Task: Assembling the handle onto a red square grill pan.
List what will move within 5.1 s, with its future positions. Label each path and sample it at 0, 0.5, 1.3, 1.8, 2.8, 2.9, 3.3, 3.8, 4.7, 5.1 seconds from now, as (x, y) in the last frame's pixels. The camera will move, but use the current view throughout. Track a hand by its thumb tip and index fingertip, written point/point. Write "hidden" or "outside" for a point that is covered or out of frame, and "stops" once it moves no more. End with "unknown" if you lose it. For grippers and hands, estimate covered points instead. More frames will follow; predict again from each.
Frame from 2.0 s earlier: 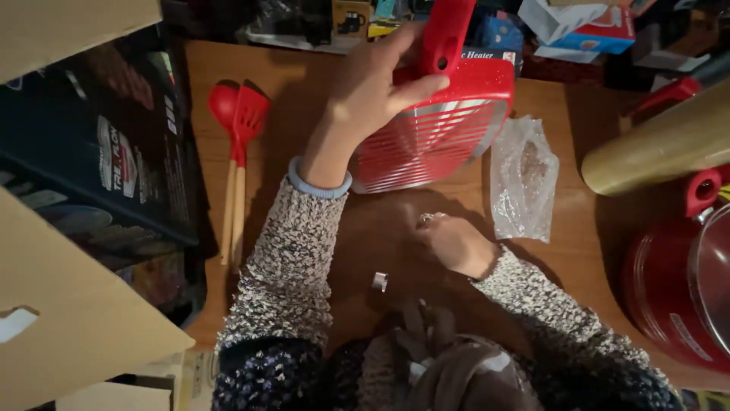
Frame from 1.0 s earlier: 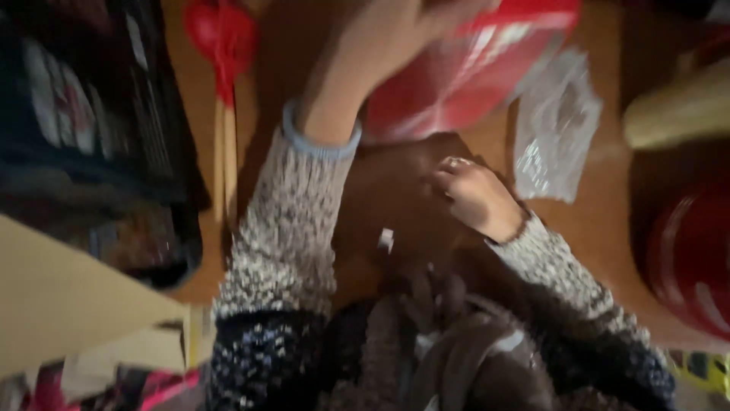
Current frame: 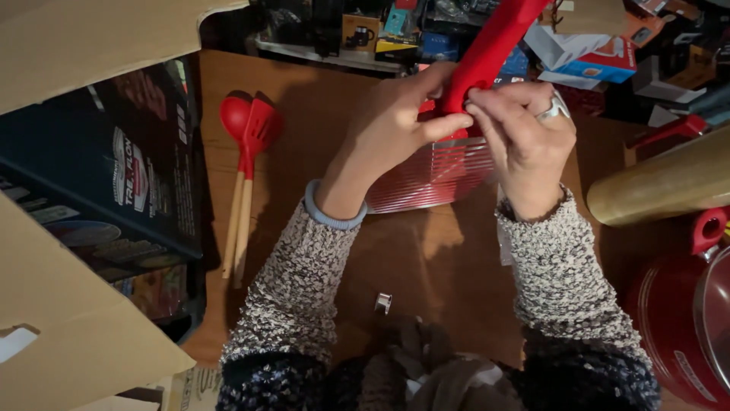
red pan handle: (497, 37) (487, 39) (482, 39) (489, 41) (490, 39) (489, 39) (490, 40) stops

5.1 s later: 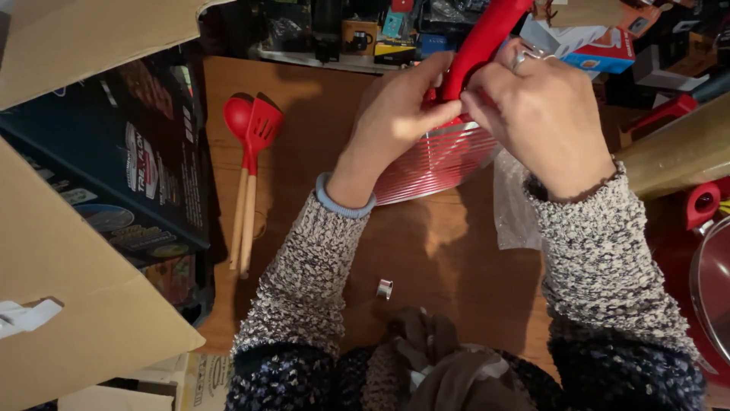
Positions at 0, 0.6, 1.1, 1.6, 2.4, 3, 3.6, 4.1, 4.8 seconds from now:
red pan handle: (488, 32) (489, 31) (480, 27) (479, 24) (489, 26) (489, 29) (479, 26) (479, 26) (507, 39)
right hand: (470, 95)/(484, 82) (473, 98)/(478, 84) (469, 89)/(486, 85) (473, 96)/(470, 79) (475, 91)/(478, 82) (504, 63)/(516, 41) (483, 49)/(481, 34) (481, 52)/(482, 31) (461, 86)/(471, 59)

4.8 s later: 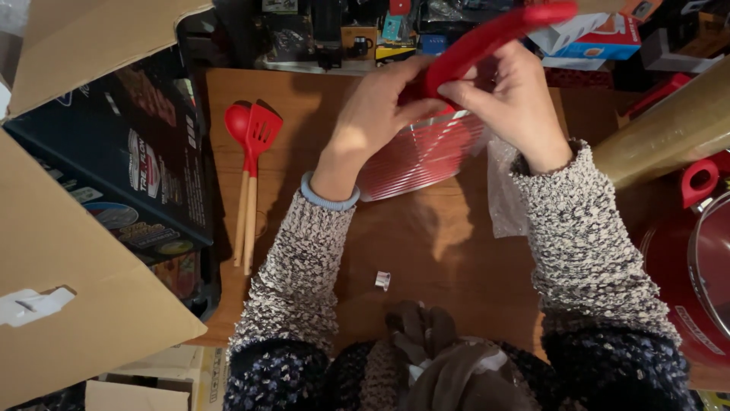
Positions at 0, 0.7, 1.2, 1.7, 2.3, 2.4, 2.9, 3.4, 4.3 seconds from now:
red square grill pan: (424, 139) (428, 139) (426, 139) (428, 140) (436, 185) (433, 210) (407, 248) stops
red pan handle: (490, 39) (528, 37) (530, 67) (559, 68) (581, 184) (575, 232) (524, 304) (520, 282) (521, 293)
left hand: (444, 106)/(438, 60) (445, 110)/(436, 84) (441, 108)/(436, 83) (436, 113)/(435, 88) (434, 193)/(438, 171) (430, 224)/(432, 205) (425, 311)/(428, 308) (450, 337)/(450, 321) (450, 332)/(453, 331)
right hand: (448, 87)/(457, 60) (460, 87)/(477, 62) (460, 93)/(478, 68) (476, 87)/(497, 66) (504, 194)/(525, 174) (501, 234)/(519, 218) (481, 319)/(484, 304) (489, 306)/(486, 294) (483, 317)/(485, 306)

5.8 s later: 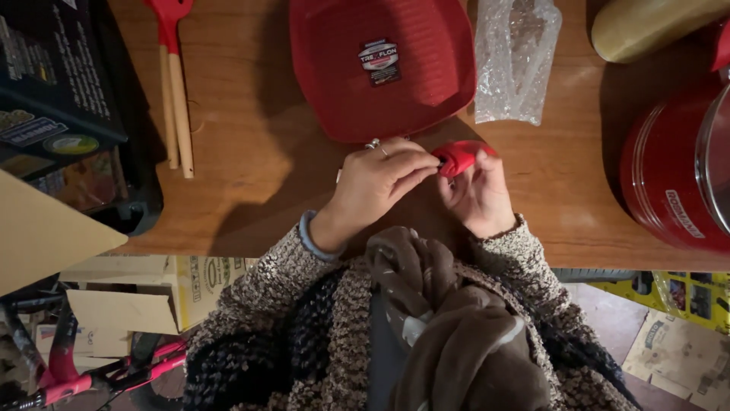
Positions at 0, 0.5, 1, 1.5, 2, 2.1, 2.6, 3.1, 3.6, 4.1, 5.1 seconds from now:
red square grill pan: (382, 57) (382, 57) (382, 57) (382, 57) (382, 57) (382, 57) (388, 49) (397, 45) (397, 48) (394, 49) (389, 54)
red pan handle: (465, 155) (465, 155) (452, 155) (447, 166) stops
small silver screw: (440, 163) hidden hidden hidden (426, 165) (425, 164) (441, 142) (453, 117) stops
left hand: (431, 171)/(432, 160) (430, 195)/(436, 155) (405, 186)/(405, 161) (411, 181)/(424, 165) (407, 170)/(416, 158) (409, 165)/(415, 155) (384, 137)/(378, 131) (408, 123)/(398, 118) (414, 125)/(402, 120) (416, 126)/(403, 124) (417, 131)/(405, 127)
right hand: (484, 150)/(462, 142) (471, 160)/(452, 154) (473, 192)/(463, 160) (438, 178)/(450, 121) (430, 173)/(431, 155) (432, 169)/(433, 157) (445, 148)/(454, 140) (458, 129)/(469, 120) (457, 127)/(470, 115) (457, 125)/(471, 120) (458, 132)/(465, 122)

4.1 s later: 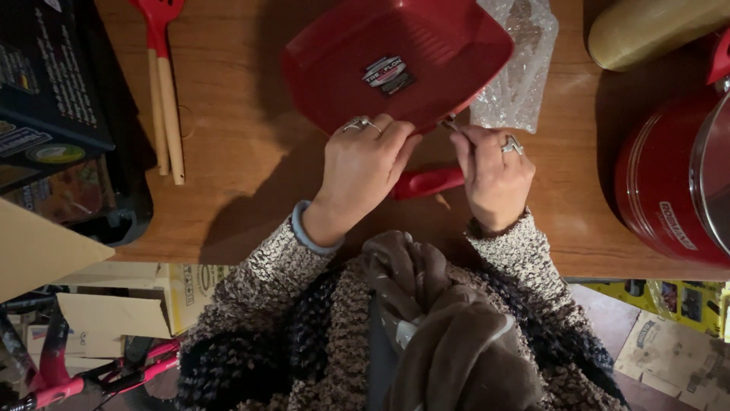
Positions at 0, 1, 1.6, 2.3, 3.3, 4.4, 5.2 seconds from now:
left hand: (416, 136)/(403, 133) (417, 140)/(405, 136) (418, 141)/(405, 138) (419, 144)/(404, 142) (420, 149)/(405, 148) (419, 148)/(406, 146) (415, 145)/(403, 142)
right hand: (456, 135)/(470, 130) (457, 141)/(464, 133) (459, 139)/(472, 139) (455, 147)/(469, 133) (458, 147)/(472, 145) (457, 148)/(465, 141) (460, 151)/(464, 145)

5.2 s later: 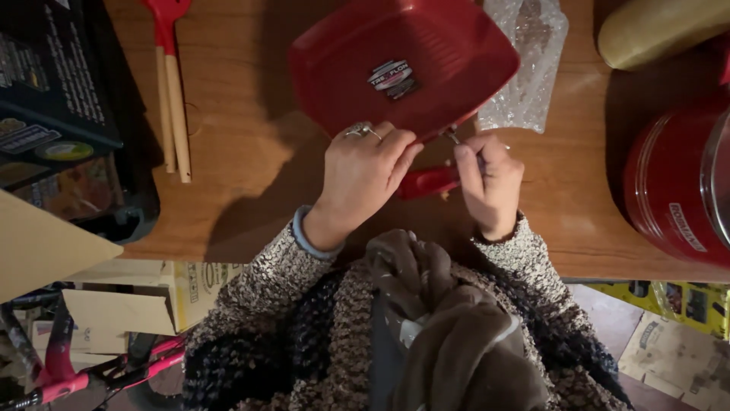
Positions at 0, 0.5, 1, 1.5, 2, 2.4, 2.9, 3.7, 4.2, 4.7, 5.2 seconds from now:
red square grill pan: (403, 69) (403, 67) (402, 67) (383, 62) (373, 64) stops
red pan handle: (451, 178) (451, 178) (451, 178) (451, 178) (451, 178) (451, 175) (447, 175) (452, 178) (488, 171) (495, 175) (495, 175)
small metal bracket: hidden hidden hidden hidden (351, 184) (350, 180) (356, 173) (387, 171) (415, 160) (409, 157) (410, 154)
small silver screw: (454, 138) (450, 136) (452, 142) (517, 146) (547, 151) (538, 149) stops
left hand: (418, 144)/(406, 141) (417, 146)/(405, 141) (416, 148)/(405, 143) (388, 153)/(383, 146) (370, 160)/(361, 143) (346, 195)/(340, 173) (359, 187)/(355, 162) (389, 187)/(385, 165) (396, 175)/(404, 160) (398, 176)/(406, 161) (395, 174)/(397, 157)
right hand: (463, 150)/(467, 143) (457, 156)/(453, 146) (455, 154)/(462, 145) (520, 153)/(526, 146) (554, 161)/(563, 143) (441, 198)/(439, 160) (430, 196)/(432, 159) (432, 195)/(440, 158) (437, 189)/(448, 155) (422, 171)/(417, 152) (426, 165)/(421, 157)

